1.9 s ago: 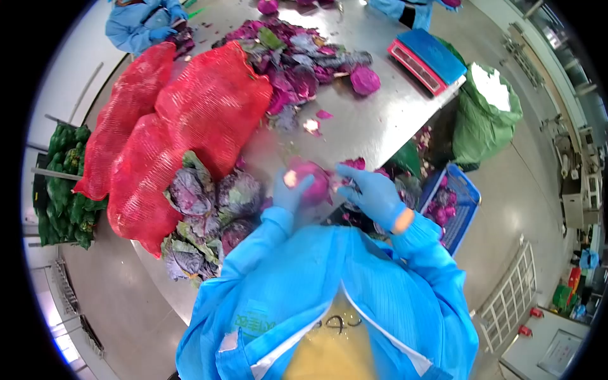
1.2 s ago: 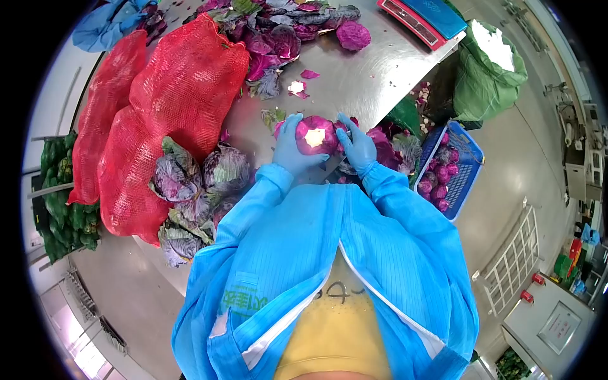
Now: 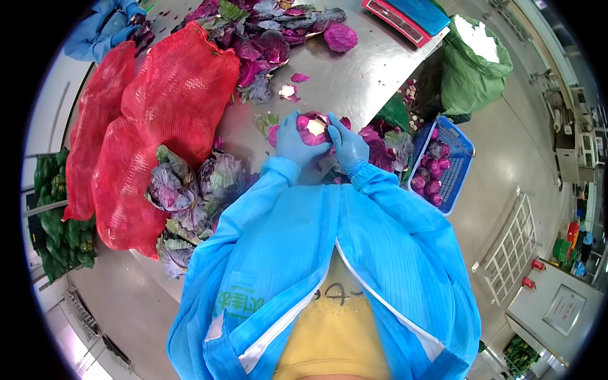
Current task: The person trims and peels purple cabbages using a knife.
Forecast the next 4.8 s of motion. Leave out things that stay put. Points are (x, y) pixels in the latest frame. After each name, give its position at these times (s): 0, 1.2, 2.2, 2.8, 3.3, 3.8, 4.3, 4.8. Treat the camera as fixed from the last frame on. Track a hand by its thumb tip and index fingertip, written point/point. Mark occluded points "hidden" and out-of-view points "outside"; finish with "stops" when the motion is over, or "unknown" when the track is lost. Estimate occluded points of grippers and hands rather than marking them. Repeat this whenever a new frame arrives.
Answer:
purple cabbage head: (313, 128) (308, 141) (304, 142) (298, 141) (298, 143) (285, 145) (280, 150) (280, 145)
small knife with dark handle: (324, 125) hidden (321, 124) (305, 123) (342, 105) (312, 121) (297, 130) (300, 125)
left hand: (326, 146)/(295, 112) (317, 161)/(294, 121) (312, 163)/(288, 121) (304, 165)/(285, 120) (308, 153)/(286, 121) (295, 157)/(270, 126) (294, 165)/(268, 132) (295, 161)/(262, 129)
right hand: (330, 128)/(333, 117) (330, 120)/(342, 117) (323, 126)/(328, 122) (306, 139)/(300, 121) (329, 112)/(337, 111) (307, 146)/(314, 126) (295, 151)/(297, 134) (299, 145)/(303, 132)

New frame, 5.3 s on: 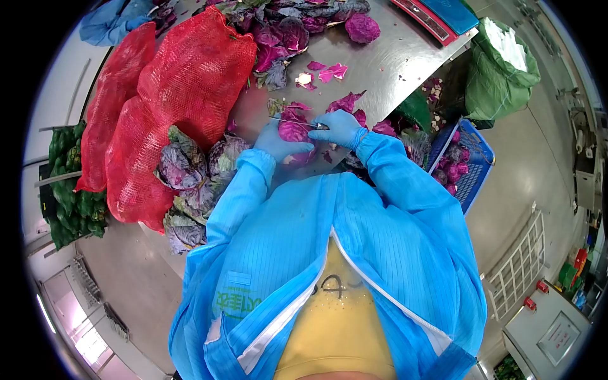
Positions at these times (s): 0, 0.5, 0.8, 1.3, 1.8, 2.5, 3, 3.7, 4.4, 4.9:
purple cabbage head: (295, 131) (294, 142) (294, 142) (286, 155) (287, 153) (286, 156) (295, 150) (302, 150) (303, 136) (297, 139)
small knife with dark handle: (300, 123) (326, 102) (291, 111) (328, 98) (288, 136) (332, 105) (311, 120) (319, 119) (324, 105) (275, 116)
left hand: (308, 148)/(284, 115) (308, 155)/(275, 119) (310, 160)/(273, 123) (300, 168)/(259, 141) (302, 166)/(261, 140) (300, 167)/(260, 145) (303, 154)/(276, 142) (281, 135)/(302, 132) (315, 159)/(286, 118) (311, 158)/(278, 117)
right hand: (309, 136)/(314, 127) (318, 121)/(319, 121) (293, 136)/(301, 112) (318, 115)/(333, 89) (303, 148)/(304, 135) (324, 118)/(332, 104) (310, 143)/(315, 130) (303, 131)/(306, 106) (307, 117)/(318, 106) (289, 139)/(287, 117)

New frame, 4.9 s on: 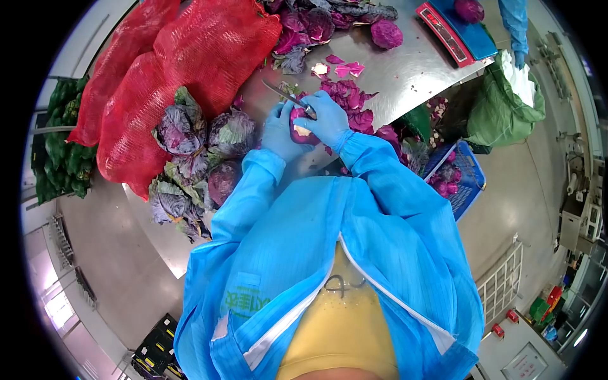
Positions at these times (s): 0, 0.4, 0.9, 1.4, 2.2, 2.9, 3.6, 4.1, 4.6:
purple cabbage head: (305, 124) (302, 119) (303, 119) (299, 119) (303, 114) (304, 114) (291, 122) (288, 122) (290, 116)
small knife with dark handle: (289, 97) (339, 97) (317, 120) (310, 119) (306, 103) (314, 105) (329, 85) (294, 118) (310, 102)
left hand: (314, 146)/(290, 99) (313, 140)/(281, 100) (316, 143)/(292, 99) (316, 142)/(273, 102) (319, 133)/(284, 99) (319, 131)/(281, 99) (305, 147)/(270, 112) (303, 140)/(268, 109) (305, 133)/(268, 108)
right hand: (297, 122)/(300, 101) (330, 109)/(342, 96) (320, 130)/(325, 110) (318, 130)/(323, 109) (317, 118)/(321, 100) (327, 102)/(328, 96) (316, 95)/(325, 85) (305, 132)/(307, 118) (306, 120)/(313, 99)

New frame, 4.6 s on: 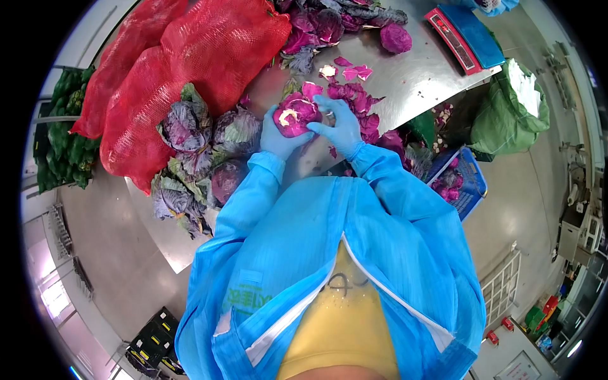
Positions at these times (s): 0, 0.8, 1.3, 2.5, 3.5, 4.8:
purple cabbage head: (296, 117) (299, 120) (303, 127) (309, 126) (294, 122) (296, 122)
small knife with dark handle: (317, 104) (326, 88) (316, 96) (328, 104) (318, 110) (310, 93)
left hand: (311, 135)/(275, 108) (313, 140)/(276, 109) (312, 151)/(284, 109) (320, 149)/(292, 107) (300, 123)/(273, 116) (309, 130)/(277, 117)
right hand: (312, 122)/(320, 102) (320, 104)/(323, 108) (321, 116)/(327, 120) (330, 126)/(334, 122) (327, 131)/(333, 126) (318, 120)/(319, 106)

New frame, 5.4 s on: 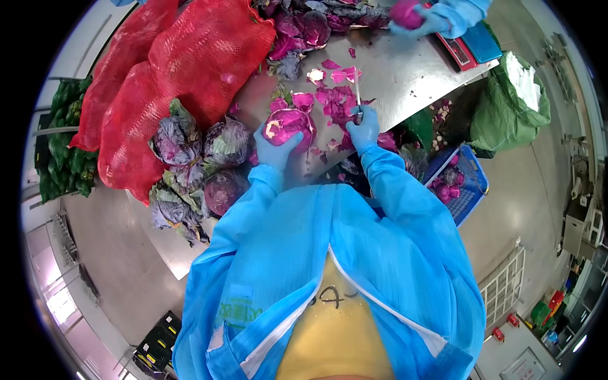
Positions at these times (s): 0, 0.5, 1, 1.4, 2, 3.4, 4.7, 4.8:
small knife with dark handle: (358, 95) (311, 109) (319, 105) (331, 105) (339, 87) (358, 107) (323, 92) (317, 98)
left hand: (300, 134)/(266, 124) (303, 137)/(266, 126) (295, 134)/(265, 127) (291, 135)/(264, 128) (301, 158)/(267, 128) (289, 133)/(263, 133) (293, 145)/(269, 121) (297, 150)/(269, 119)
right hand: (346, 123)/(354, 111) (308, 130)/(318, 120) (312, 124)/(317, 122) (315, 118)/(318, 121) (326, 93)/(339, 89) (344, 116)/(360, 108) (313, 109)/(320, 100) (309, 120)/(313, 114)

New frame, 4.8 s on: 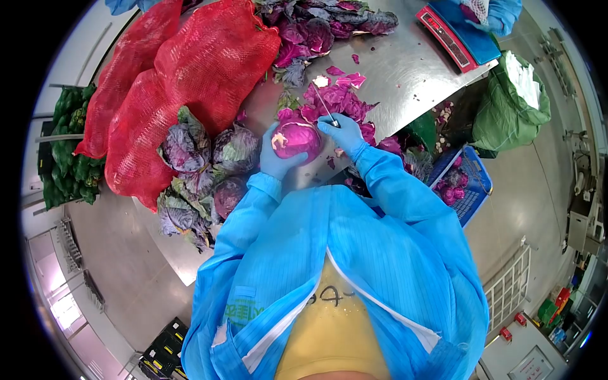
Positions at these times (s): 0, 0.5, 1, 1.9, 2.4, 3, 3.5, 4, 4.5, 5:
purple cabbage head: (296, 141) (300, 142) (303, 140) (311, 135) (298, 144) (296, 148) (300, 140) (304, 140) (302, 145) (303, 152)
small knife with dark handle: (324, 104) (302, 106) (301, 114) (309, 111) (344, 100) (312, 116) (302, 122) (293, 132) (332, 91) (311, 116)
left hand: (306, 156)/(277, 126) (308, 163)/(283, 123) (310, 161)/(284, 121) (320, 157)/(292, 117) (303, 166)/(277, 125) (298, 170)/(280, 128) (315, 152)/(284, 124) (318, 156)/(290, 124) (311, 164)/(286, 126) (313, 175)/(287, 127)
right hand: (317, 127)/(320, 120) (307, 132)/(312, 119) (311, 131)/(318, 121) (324, 127)/(327, 121) (342, 123)/(343, 119) (307, 133)/(306, 106) (315, 140)/(312, 122) (317, 135)/(318, 128) (337, 110)/(342, 97) (318, 136)/(323, 127)

